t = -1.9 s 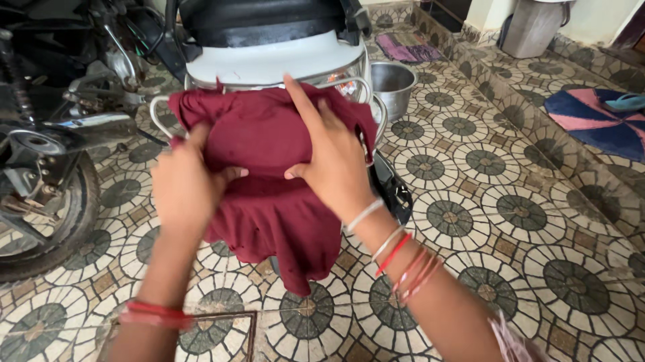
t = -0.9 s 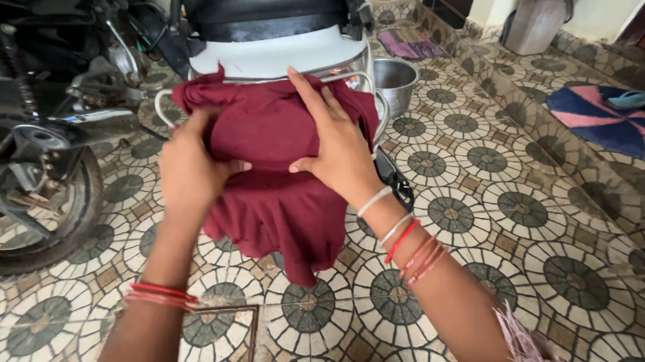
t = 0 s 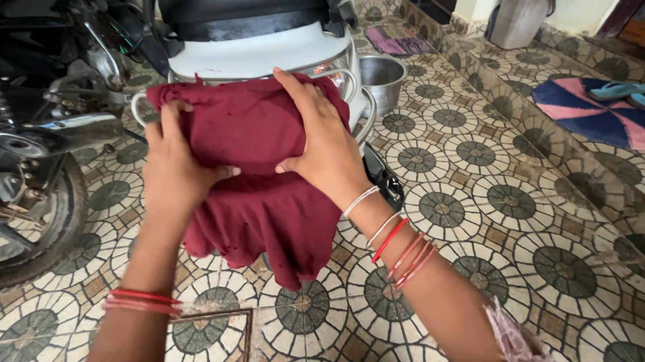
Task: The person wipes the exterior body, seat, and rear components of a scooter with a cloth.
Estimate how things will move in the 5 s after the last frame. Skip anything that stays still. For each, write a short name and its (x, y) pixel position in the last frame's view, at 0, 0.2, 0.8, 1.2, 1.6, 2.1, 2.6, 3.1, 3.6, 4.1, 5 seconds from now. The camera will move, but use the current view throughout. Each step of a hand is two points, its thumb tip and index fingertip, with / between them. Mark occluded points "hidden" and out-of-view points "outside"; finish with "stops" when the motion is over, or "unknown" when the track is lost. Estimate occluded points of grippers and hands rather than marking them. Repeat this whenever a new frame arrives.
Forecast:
maroon cloth: (257, 173) (258, 170) (258, 173) (258, 174) (257, 174) (258, 173) (262, 177) (266, 170) (263, 170) (229, 155) (208, 147)
left hand: (233, 174)/(185, 111) (237, 175)/(191, 112) (236, 173)/(194, 124) (234, 173)/(195, 142) (234, 175)/(193, 121) (234, 174)/(192, 120) (238, 172)/(190, 111) (237, 167)/(194, 131) (236, 169)/(183, 117) (167, 126)/(123, 93) (156, 86)/(140, 72)
right hand: (279, 174)/(281, 73) (272, 171)/(283, 69) (282, 169)/(287, 77) (283, 169)/(289, 78) (281, 170)/(282, 74) (281, 173)/(281, 75) (282, 174)/(284, 77) (290, 161)/(287, 74) (281, 169)/(293, 74) (235, 127)/(258, 55) (158, 77)/(175, 62)

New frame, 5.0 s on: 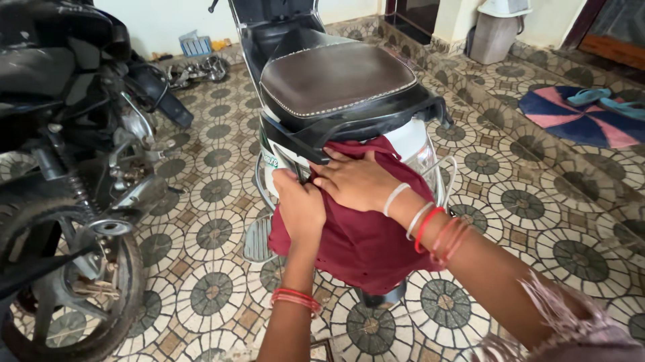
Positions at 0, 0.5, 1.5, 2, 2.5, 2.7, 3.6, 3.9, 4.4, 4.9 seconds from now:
maroon cloth: (358, 226) (342, 215) (326, 207) (311, 219) (312, 224) (312, 223) (364, 215) (361, 216) (327, 226) (317, 231)
left hand: (306, 184)/(292, 175) (283, 181)/(258, 159) (292, 120)/(283, 99) (280, 134)/(273, 110) (281, 136)/(263, 117) (277, 140)/(274, 131) (299, 119)/(295, 102) (302, 123)/(294, 105) (296, 153)/(297, 129) (303, 165)/(299, 144)
right hand: (322, 183)/(316, 164) (319, 175)/(315, 155) (319, 177)/(327, 178) (304, 186)/(308, 163) (306, 188)/(312, 166) (305, 191)/(307, 164) (318, 198)/(329, 189) (316, 198)/(324, 182) (299, 192)/(308, 190) (295, 200)/(299, 188)

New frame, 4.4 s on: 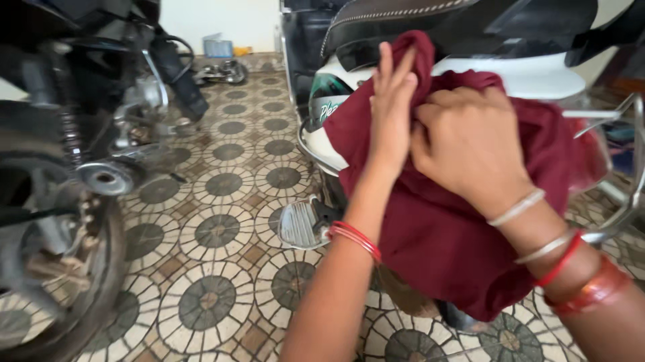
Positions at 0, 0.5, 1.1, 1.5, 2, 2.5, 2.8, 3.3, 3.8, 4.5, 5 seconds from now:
maroon cloth: (443, 196) (421, 205) (404, 195) (398, 195) (397, 172) (363, 177) (364, 162) (372, 162) (404, 187) (389, 173) (350, 169)
left hand: (409, 77)/(410, 47) (409, 104)/(400, 78) (381, 116)/(373, 98) (375, 115)/(369, 99) (374, 113)/(370, 90) (354, 142)/(348, 117) (356, 143)/(351, 123) (365, 103)/(353, 90) (395, 163)/(385, 138) (370, 173)/(365, 167) (343, 149)/(346, 144)
right hand: (421, 127)/(431, 129) (405, 144)/(414, 126) (393, 159)/(391, 129) (388, 156)/(383, 119) (379, 130)/(381, 98) (380, 157)/(358, 117) (376, 140)/(363, 121) (365, 122)/(357, 80) (416, 184)/(415, 131) (413, 203)/(410, 158) (355, 171)/(352, 143)

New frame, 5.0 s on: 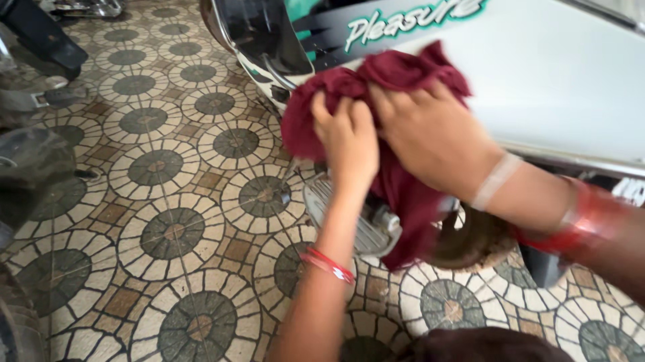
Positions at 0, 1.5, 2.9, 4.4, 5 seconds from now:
maroon cloth: (381, 131) (365, 202) (371, 205) (347, 165) (396, 144)
left hand: (361, 103)/(353, 95) (363, 236)/(353, 216) (348, 246)/(343, 229) (315, 152)/(320, 130) (367, 150)/(340, 103)
right hand: (401, 133)/(386, 90) (381, 229)/(392, 233) (386, 238)/(389, 235) (373, 163)/(357, 150) (452, 125)/(420, 101)

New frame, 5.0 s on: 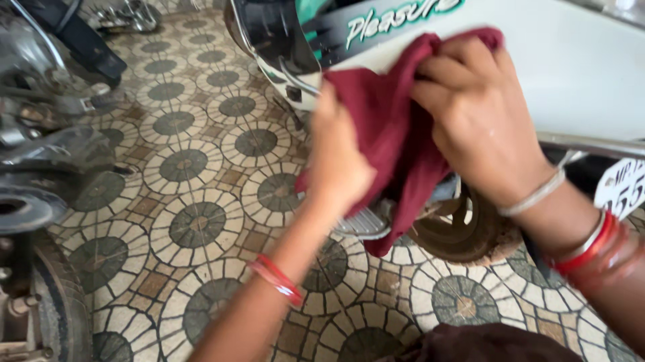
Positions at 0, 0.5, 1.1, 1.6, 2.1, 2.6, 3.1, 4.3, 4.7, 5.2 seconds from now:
maroon cloth: (395, 126) (377, 145) (388, 99) (324, 136) (311, 116) (322, 102) (338, 108) (294, 75) (294, 84) (356, 59)
left hand: (371, 132)/(350, 92) (381, 104)/(359, 68) (381, 118)/(381, 90) (321, 99)/(317, 81) (326, 117)/(300, 89) (318, 92)/(316, 77) (327, 100)/(325, 80) (309, 76)/(303, 63) (312, 82)/(305, 68) (373, 67)/(362, 9)
right hand: (439, 107)/(411, 86) (381, 97)/(372, 59) (406, 124)/(399, 99) (323, 108)/(318, 92) (311, 100)/(305, 78) (326, 112)/(304, 73) (358, 160)/(354, 134) (314, 98)/(315, 73) (317, 104)/(317, 75) (366, 75)/(377, 23)

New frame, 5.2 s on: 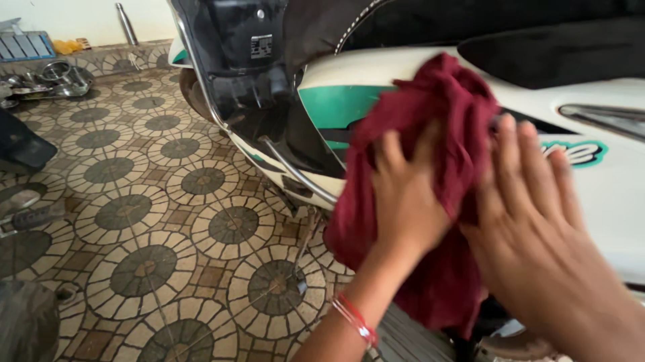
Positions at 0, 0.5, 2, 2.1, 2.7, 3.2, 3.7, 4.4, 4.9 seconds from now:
maroon cloth: (423, 181) (313, 119) (411, 166) (379, 159) (404, 154) (324, 150) (478, 230) (506, 214) (395, 162)
left hand: (448, 190)/(432, 120) (339, 85)/(319, 73) (459, 121)/(416, 91) (416, 93)/(381, 90) (443, 125)/(417, 88) (350, 101)/(325, 92) (581, 277)/(543, 211) (505, 224)/(522, 172) (427, 140)/(397, 109)
right hand: (470, 227)/(487, 157) (396, 155)/(391, 72) (559, 215)/(532, 162) (561, 212)/(530, 154) (555, 207)/(521, 154) (527, 197)/(493, 135) (612, 271)/(566, 212) (512, 255)/(537, 145) (381, 116)/(405, 59)

